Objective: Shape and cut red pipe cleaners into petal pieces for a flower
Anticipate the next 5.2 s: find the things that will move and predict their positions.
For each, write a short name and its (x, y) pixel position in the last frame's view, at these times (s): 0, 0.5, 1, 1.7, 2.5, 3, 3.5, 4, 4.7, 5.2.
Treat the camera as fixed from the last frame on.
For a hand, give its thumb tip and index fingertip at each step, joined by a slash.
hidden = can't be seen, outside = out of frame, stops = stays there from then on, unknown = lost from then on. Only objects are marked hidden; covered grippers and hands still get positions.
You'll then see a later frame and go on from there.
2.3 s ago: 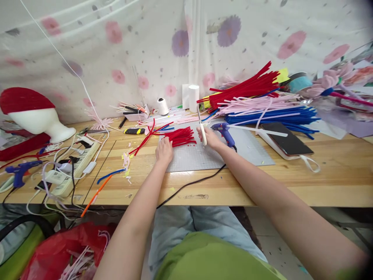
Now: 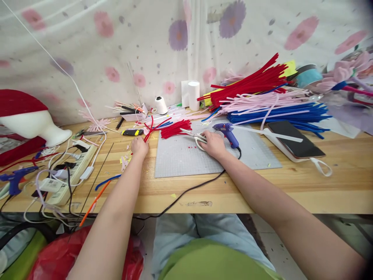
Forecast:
white-handled scissors: (196, 138) (202, 139) (202, 139) (202, 153) stops
red pipe cleaner: (147, 135) (148, 136) (136, 108) (158, 131) (160, 131) (175, 127) (181, 142) (184, 146) (183, 138) (182, 136)
red pipe cleaner: (146, 138) (146, 139) (129, 118) (154, 139) (151, 143) (141, 151) stops
left hand: (147, 142)/(144, 139) (145, 143)/(143, 142) (136, 127)/(136, 127) (157, 146)/(154, 146) (152, 145)/(152, 146) (161, 138)/(161, 135) (181, 144)/(186, 144) (184, 142)/(188, 145) (187, 145)/(186, 146) (183, 143)/(182, 148)
right hand: (199, 141)/(202, 136) (204, 139)/(208, 135) (205, 139)/(208, 136) (195, 134)/(194, 120) (169, 133)/(173, 135) (171, 126)/(178, 133) (176, 115)/(178, 126) (176, 114)/(179, 126) (185, 111)/(184, 123) (187, 118)/(187, 124)

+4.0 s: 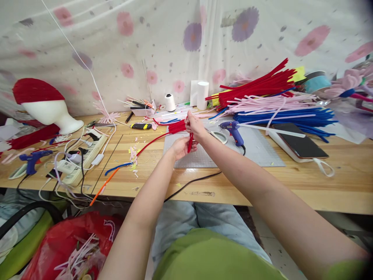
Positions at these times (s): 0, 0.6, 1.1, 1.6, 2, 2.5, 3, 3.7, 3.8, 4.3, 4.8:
white-handled scissors: (216, 135) (216, 135) (216, 135) (206, 131) (207, 132) (208, 131) (201, 133) (192, 131) (193, 131) (196, 133) (196, 132)
red pipe cleaner: (191, 140) (191, 133) (189, 131) (169, 133) (166, 135) (169, 136) (170, 136) (174, 131) (179, 132) (186, 135) (187, 135)
left hand: (192, 136)/(196, 139) (194, 139)/(194, 140) (190, 138)/(189, 142) (167, 141)/(171, 142) (164, 144)/(167, 144) (166, 144)/(168, 145) (167, 143)/(169, 143) (171, 139)/(172, 139) (173, 141)/(175, 141) (178, 146)/(181, 146) (179, 146)/(182, 146)
right hand: (187, 108)/(188, 121) (195, 107)/(193, 118) (196, 114)/(195, 119) (208, 137)/(208, 133) (212, 136)/(212, 135) (210, 135)/(212, 131) (203, 127)/(197, 137) (199, 123)/(186, 140) (199, 122)/(186, 138) (203, 124)/(189, 136) (204, 123)/(193, 135)

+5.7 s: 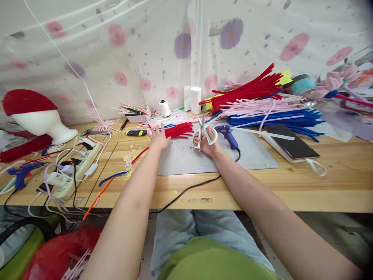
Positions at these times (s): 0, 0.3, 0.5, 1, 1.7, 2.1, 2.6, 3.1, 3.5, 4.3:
white-handled scissors: (203, 132) (201, 133) (201, 136) (201, 138) (212, 139) stops
red pipe cleaner: (142, 152) (139, 156) (148, 140) (126, 127) (182, 138) (180, 131) (179, 144) (181, 147) (179, 144) (184, 142)
left hand: (169, 136)/(161, 124) (157, 144)/(154, 140) (144, 141)/(145, 139) (124, 130)/(124, 127) (179, 141)/(179, 139) (182, 141)/(184, 143) (187, 144)/(187, 144) (190, 147)/(191, 149) (191, 147)/(191, 148) unknown
right hand: (211, 123)/(199, 135) (198, 129)/(197, 137) (199, 138)/(203, 138) (204, 141)/(209, 136) (191, 134)/(188, 135) (185, 129)/(182, 129) (177, 131)/(175, 132) (178, 122)/(179, 130) (179, 120)/(181, 127) (193, 115)/(189, 125)

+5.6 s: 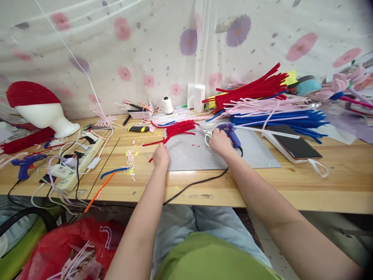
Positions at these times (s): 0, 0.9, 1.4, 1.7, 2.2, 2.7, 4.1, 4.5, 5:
white-handled scissors: (206, 135) (192, 140) (183, 137) (185, 133) (187, 133) (203, 132) (213, 130) (216, 131) (213, 131)
red pipe cleaner: (167, 138) (166, 139) (169, 138) (175, 137) (176, 139) (164, 137) hidden hidden hidden
left hand: (164, 145)/(165, 147) (163, 146)/(164, 147) (165, 145)/(167, 146) (169, 146)/(171, 148) (171, 147)/(173, 150) (162, 142)/(162, 144) (191, 137)/(191, 130) (185, 151)/(178, 143) (175, 139)/(176, 133)
right hand: (212, 139)/(214, 134) (192, 132)/(190, 143) (188, 127)/(178, 142) (192, 122)/(180, 136) (194, 122)/(186, 135) (197, 131)/(202, 135) (207, 132)/(208, 133) (209, 131)/(211, 134) (207, 133)/(208, 134)

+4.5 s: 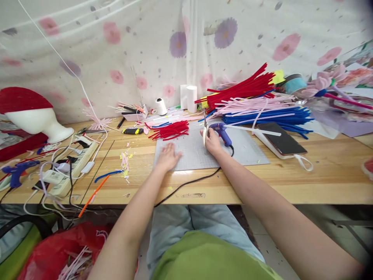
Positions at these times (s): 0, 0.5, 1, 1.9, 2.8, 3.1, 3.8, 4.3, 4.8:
white-handled scissors: (205, 131) (201, 132) (189, 129) (195, 135) stops
red pipe cleaner: (152, 129) (152, 129) (155, 127) hidden (170, 135) (172, 127) (173, 147) stops
left hand: (179, 152)/(172, 145) (169, 140)/(170, 135) (151, 129)/(154, 125) unknown
right hand: (201, 131)/(203, 134) (199, 133)/(201, 135) (192, 139)/(196, 137) (199, 140)/(204, 136) (173, 133)/(173, 135) (168, 129)/(164, 131) stops

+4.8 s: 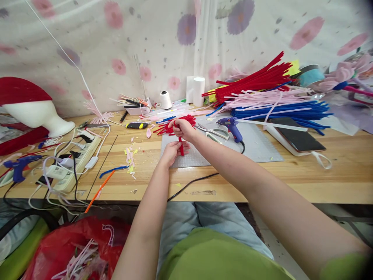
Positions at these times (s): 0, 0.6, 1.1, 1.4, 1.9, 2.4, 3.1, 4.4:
white-handled scissors: (210, 132) (210, 132) (207, 132) (207, 133) (202, 128) (187, 133) (190, 128) (205, 127)
red pipe cleaner: (180, 141) (181, 134) (166, 133) (166, 133) (169, 132) (174, 135) (180, 133) (171, 124)
right hand: (173, 125)/(171, 125) (180, 123)/(177, 121) (211, 136)/(213, 132) (210, 136)/(214, 133) (200, 122)/(197, 132) (191, 121)/(181, 140) (199, 116)/(188, 132) (204, 121)/(201, 134)

